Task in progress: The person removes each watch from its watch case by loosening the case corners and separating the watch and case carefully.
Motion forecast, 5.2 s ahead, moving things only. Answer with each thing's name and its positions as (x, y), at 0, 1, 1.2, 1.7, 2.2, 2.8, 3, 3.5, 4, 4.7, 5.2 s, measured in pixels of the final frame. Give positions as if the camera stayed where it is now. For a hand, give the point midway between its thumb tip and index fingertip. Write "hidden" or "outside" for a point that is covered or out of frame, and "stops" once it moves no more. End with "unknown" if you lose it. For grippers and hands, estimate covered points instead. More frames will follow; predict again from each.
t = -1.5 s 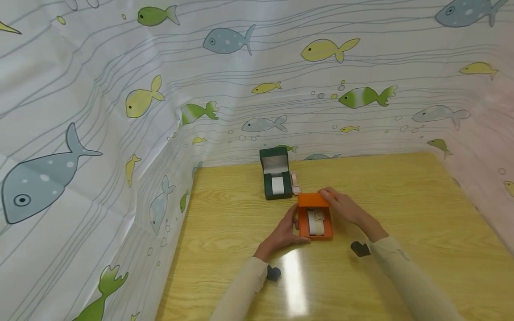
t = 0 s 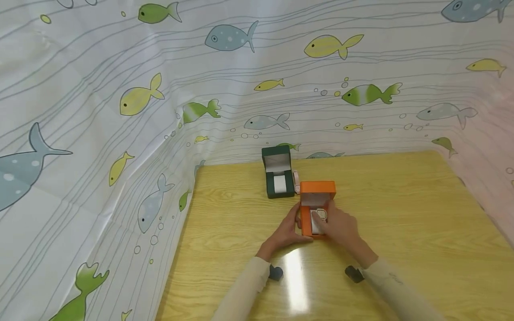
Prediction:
cream-strap gold watch: (321, 215) (319, 212) (321, 212) (319, 212) (318, 216) (319, 215) (321, 215) (322, 214) (328, 213) (341, 213) (340, 216)
left hand: (304, 220) (304, 220) (304, 219) (301, 211) (306, 213) (308, 211) (308, 211) (308, 211) (306, 210) (315, 219) (317, 221)
right hand: (317, 211) (312, 213) (312, 212) (309, 213) (308, 215) (311, 212) (313, 211) (313, 210) (319, 210) (339, 207) (341, 215)

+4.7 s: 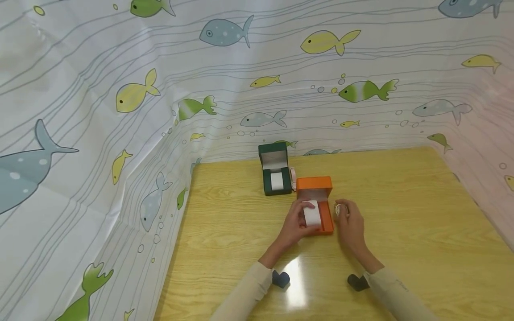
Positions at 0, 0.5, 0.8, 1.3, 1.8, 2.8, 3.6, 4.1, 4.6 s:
orange watch box: (315, 202) (315, 202) (315, 202) (314, 204) (315, 205) (323, 197) (324, 181) (323, 174) (322, 170)
cream-strap gold watch: (338, 210) (337, 213) (336, 211) (334, 212) (334, 214) (341, 211) (342, 195) (341, 186) (340, 181)
white watch cushion: (312, 214) (317, 217) (316, 217) (315, 219) (315, 221) (322, 211) (324, 192) (323, 185) (322, 182)
left hand: (312, 216) (314, 218) (314, 219) (313, 220) (310, 224) (307, 219) (305, 211) (307, 206) unknown
right hand: (336, 204) (338, 212) (337, 211) (336, 211) (335, 217) (332, 224) (337, 207) (333, 198) unknown

